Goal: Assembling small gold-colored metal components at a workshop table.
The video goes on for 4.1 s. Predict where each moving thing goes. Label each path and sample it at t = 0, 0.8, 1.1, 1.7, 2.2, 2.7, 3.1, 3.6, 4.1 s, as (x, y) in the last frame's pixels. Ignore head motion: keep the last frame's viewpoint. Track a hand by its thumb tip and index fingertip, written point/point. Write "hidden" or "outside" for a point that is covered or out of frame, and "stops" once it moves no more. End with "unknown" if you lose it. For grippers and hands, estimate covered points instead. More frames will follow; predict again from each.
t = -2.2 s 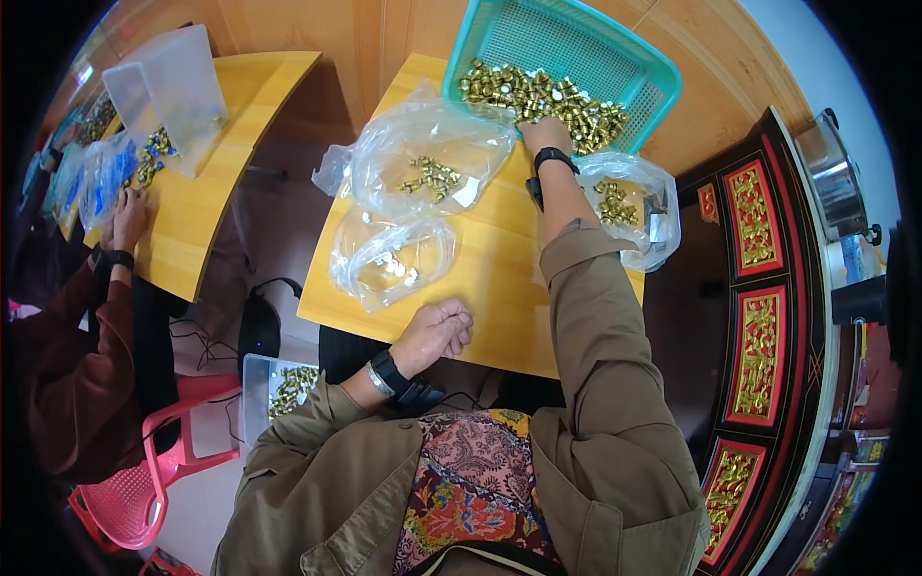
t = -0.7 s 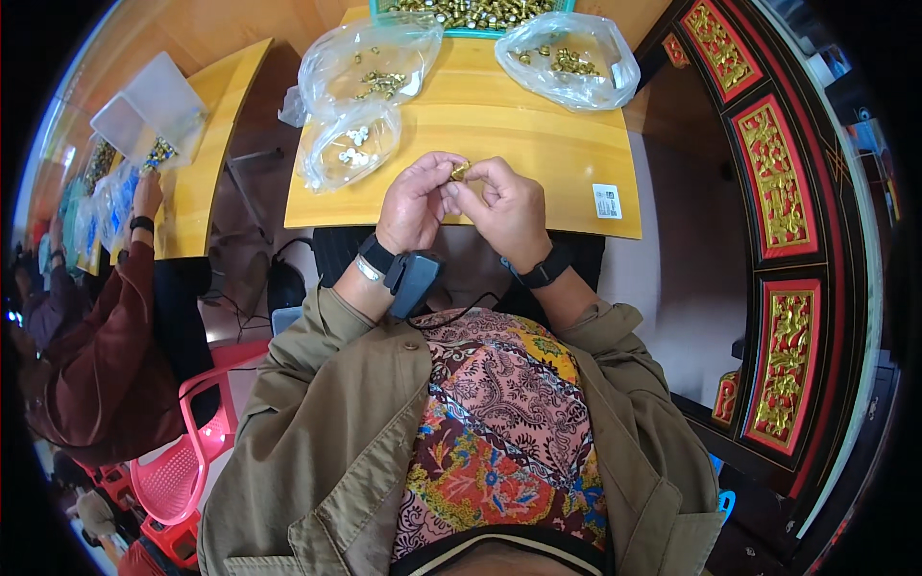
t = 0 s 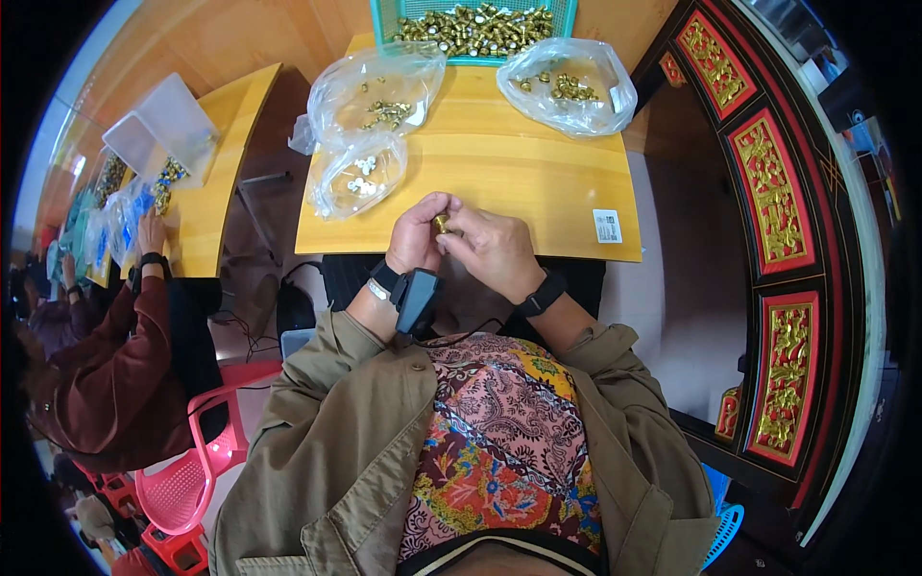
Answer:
brass valve cartridge: (441, 223) (452, 228) (454, 225) (467, 224) (443, 236) (425, 231) (426, 227) (427, 223) (428, 218)
small brass nut: hidden hidden hidden hidden hidden (454, 215) (432, 154) hidden hidden
left hand: (441, 197)/(455, 204) (450, 206)/(467, 212) (455, 206)/(472, 214) (454, 210)/(472, 216) (443, 215)/(462, 220) (426, 214)/(449, 219) (396, 226)/(405, 238) (409, 214)/(426, 223) (420, 204)/(446, 207)
right hand: (450, 236)/(454, 222) (453, 238)/(457, 208) (454, 238)/(457, 209) (454, 233)/(455, 228) (455, 234)/(450, 231) (465, 216)/(465, 217) (437, 152)/(444, 154) (405, 130)/(413, 128) (424, 227)/(429, 212)

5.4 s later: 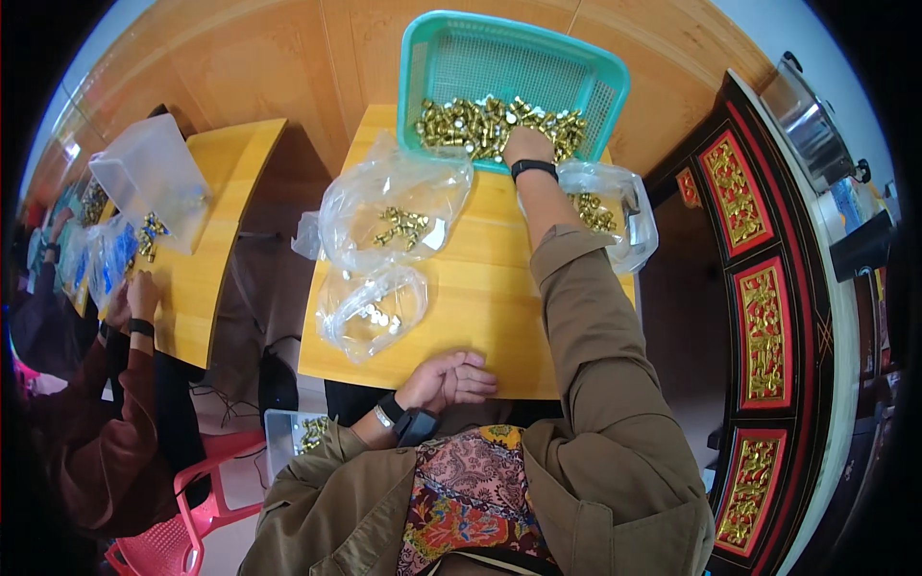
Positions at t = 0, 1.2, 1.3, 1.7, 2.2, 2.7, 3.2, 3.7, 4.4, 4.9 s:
brass valve cartridge with white end: hidden (530, 445) (538, 470) (528, 496) (517, 478) (524, 478) (511, 470) (514, 466) (523, 470) (513, 461)
thin yellowish band: hidden hidden hidden hidden hidden hidden (537, 472) (530, 477) (513, 469) (541, 460)
left hand: (460, 354)/(480, 364) (510, 462)/(524, 430) (523, 481)/(538, 457) (512, 487)/(533, 479) (506, 474)/(521, 471) (514, 482)/(525, 467) (501, 467)/(519, 463) (505, 466)/(524, 457) (521, 474)/(525, 463) (509, 466)/(516, 457)
right hand: (518, 143)/(518, 146) (537, 457)/(549, 448) (542, 480)/(556, 472) (538, 509)/(545, 499) (541, 495)/(552, 480) (535, 484)/(534, 471) (546, 476)/(548, 467) (540, 480)/(542, 475) (537, 479)/(537, 473) (547, 467)/(544, 456)

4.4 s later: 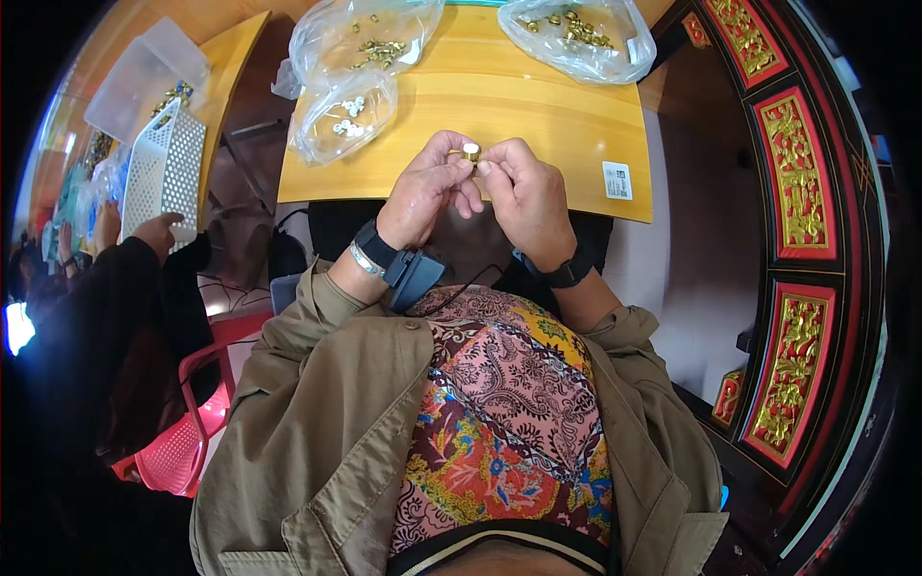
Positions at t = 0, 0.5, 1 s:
thin yellowish band: (455, 151) (500, 152) hidden
left hand: (468, 158)/(476, 152) (453, 153)/(464, 148) (464, 175)/(471, 170)
right hand: (490, 164)/(493, 162) (509, 162)/(504, 149) (473, 160)/(473, 175)

